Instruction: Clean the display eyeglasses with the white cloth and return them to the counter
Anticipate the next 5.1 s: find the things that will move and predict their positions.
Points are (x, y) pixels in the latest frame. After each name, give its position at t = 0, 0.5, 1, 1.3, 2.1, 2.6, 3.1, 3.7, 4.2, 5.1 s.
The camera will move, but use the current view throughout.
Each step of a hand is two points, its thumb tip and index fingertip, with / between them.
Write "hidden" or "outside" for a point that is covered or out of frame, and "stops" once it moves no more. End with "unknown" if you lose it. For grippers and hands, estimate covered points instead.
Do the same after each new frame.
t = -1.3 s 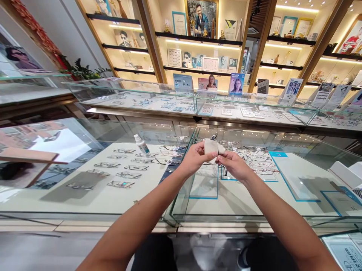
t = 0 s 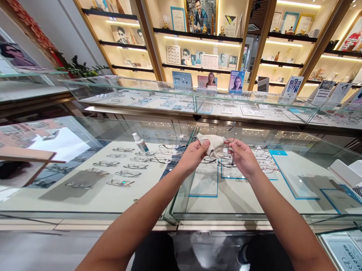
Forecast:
white cleaning cloth: (213, 144) (223, 158) (221, 160) (221, 160) (221, 157) (216, 156) (218, 157) (222, 198) stops
black half-rim eyeglasses: (218, 151) (228, 149) (227, 151) (227, 150) (227, 149) (223, 146) (225, 149) (236, 138) (221, 150) (226, 155)
left hand: (211, 140)/(214, 146) (219, 148)/(228, 157) (225, 153)/(225, 161) (229, 162)/(229, 159) (228, 161)/(227, 157) (225, 155)/(221, 157) (219, 148)/(223, 154) (228, 191)/(228, 186) (212, 148)/(207, 149) (224, 170)/(213, 143)
right hand: (230, 143)/(230, 147) (227, 145)/(226, 148) (226, 145)/(226, 149) (226, 145)/(227, 148) (228, 143)/(227, 147) (222, 148)/(222, 152) (226, 145)/(226, 149) (238, 137)/(239, 142) (233, 144)/(233, 148) (233, 160)/(234, 163)

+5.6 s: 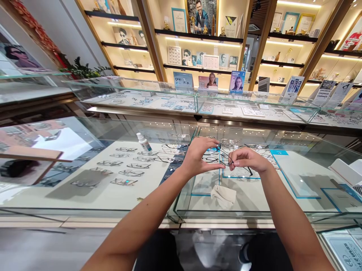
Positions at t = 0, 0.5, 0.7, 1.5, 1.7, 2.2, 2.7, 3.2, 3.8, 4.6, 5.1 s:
black half-rim eyeglasses: (227, 156) (227, 159) (224, 154) (229, 101) (235, 92) (239, 94) (238, 94) (236, 94) stops
left hand: (225, 168)/(216, 149) (226, 170)/(218, 152) (223, 161)/(213, 146) (220, 114)/(196, 97) (206, 100)/(195, 85) (192, 87)/(189, 90) (188, 85)/(187, 91) (193, 94)/(192, 94) (187, 90)/(187, 97) (185, 98)/(191, 101) (185, 98)/(185, 106)
right hand: (233, 165)/(235, 169) (233, 164)/(235, 168) (240, 146)/(231, 154) (244, 116)/(253, 96) (251, 110)/(262, 88) (259, 109)/(266, 86) (257, 111)/(265, 86) (255, 110)/(262, 87) (256, 112)/(263, 88) (257, 112)/(266, 87) (255, 113)/(262, 88)

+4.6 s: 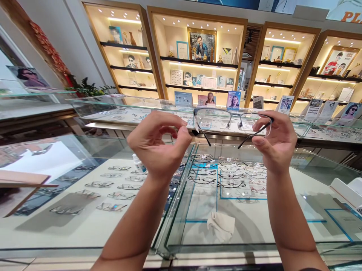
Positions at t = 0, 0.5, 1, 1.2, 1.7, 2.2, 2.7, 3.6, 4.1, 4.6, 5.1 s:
black half-rim eyeglasses: (232, 122) (230, 123) (231, 122) (232, 122) (232, 122) (229, 121) (227, 122) (221, 118) (220, 119) (215, 115) (215, 118)
left hand: (184, 125)/(188, 128) (183, 127)/(183, 133) (190, 123)/(186, 129) (188, 119)/(186, 122) (189, 122)/(188, 119) (214, 133)/(195, 111) (214, 133)/(200, 113) (212, 129)/(190, 109) (211, 130)/(190, 110) (210, 131)/(181, 106) (212, 132)/(179, 108)
right hand: (251, 139)/(258, 115) (249, 139)/(255, 116) (251, 138)/(257, 116) (250, 138)/(257, 116) (252, 136)/(255, 114) (238, 136)/(250, 113) (236, 136)/(247, 116) (236, 131)/(248, 113) (236, 130)/(245, 110) (233, 131)/(242, 109) (249, 119)/(240, 110)

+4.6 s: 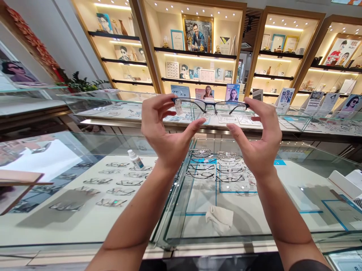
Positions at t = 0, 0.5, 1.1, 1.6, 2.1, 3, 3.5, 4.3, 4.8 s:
black half-rim eyeglasses: (211, 108) (211, 111) (215, 113) (216, 113) (215, 115) (211, 114) (225, 141) (212, 142) (203, 138)
left hand: (206, 124)/(174, 98) (208, 125)/(171, 100) (211, 129)/(177, 101) (213, 130)/(182, 100) (213, 132)/(178, 98) (204, 124)/(179, 100) (213, 121)/(217, 127) (220, 127)/(221, 138) (219, 171)/(218, 170)
right hand: (230, 124)/(239, 100) (247, 111)/(237, 102) (256, 109)/(239, 105) (257, 109)/(240, 105) (254, 111)/(240, 110) (245, 115)/(234, 109) (217, 141)/(210, 116) (222, 141)/(215, 137) (219, 137)/(220, 137)

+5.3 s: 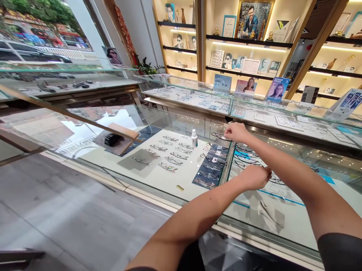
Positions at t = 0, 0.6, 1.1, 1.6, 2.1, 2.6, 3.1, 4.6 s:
black half-rim eyeglasses: (219, 135) (216, 139) (218, 140) (221, 141) (224, 143) stops
thin round metal eyeglasses: hidden hidden hidden (236, 121) (261, 148) (257, 159) (255, 158) (267, 151)
left hand: (269, 176)/(267, 174) (271, 186)/(267, 191) (270, 191)/(268, 191) (266, 184)/(265, 182) (257, 162)/(253, 161) (255, 160)/(252, 159) (257, 155)/(250, 157) (242, 145)/(238, 139)
right hand: (225, 135)/(225, 137) (220, 139)/(220, 141) (220, 138)/(221, 142) (242, 126)/(237, 128) (268, 154)/(260, 149) (260, 163)/(254, 151) (260, 163)/(252, 155) (269, 155)/(266, 156)

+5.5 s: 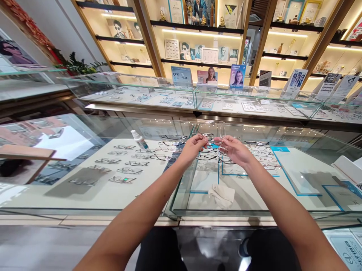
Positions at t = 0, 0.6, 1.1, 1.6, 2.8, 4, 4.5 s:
thin round metal eyeglasses: (219, 138) (244, 124) (241, 124) (239, 126) (216, 147) (227, 134) (228, 134)
small white spray bottle: (139, 140) (139, 140) (141, 136) hidden (203, 144) hidden (140, 138)
left hand: (211, 139)/(205, 141) (185, 129)/(183, 130) (149, 138)/(132, 132) unknown
right hand: (223, 139)/(225, 142) (243, 127)/(244, 128) (241, 129)/(243, 130) (237, 131)/(240, 132) (213, 149)/(218, 150) (225, 138)/(229, 140) (225, 137)/(229, 139)

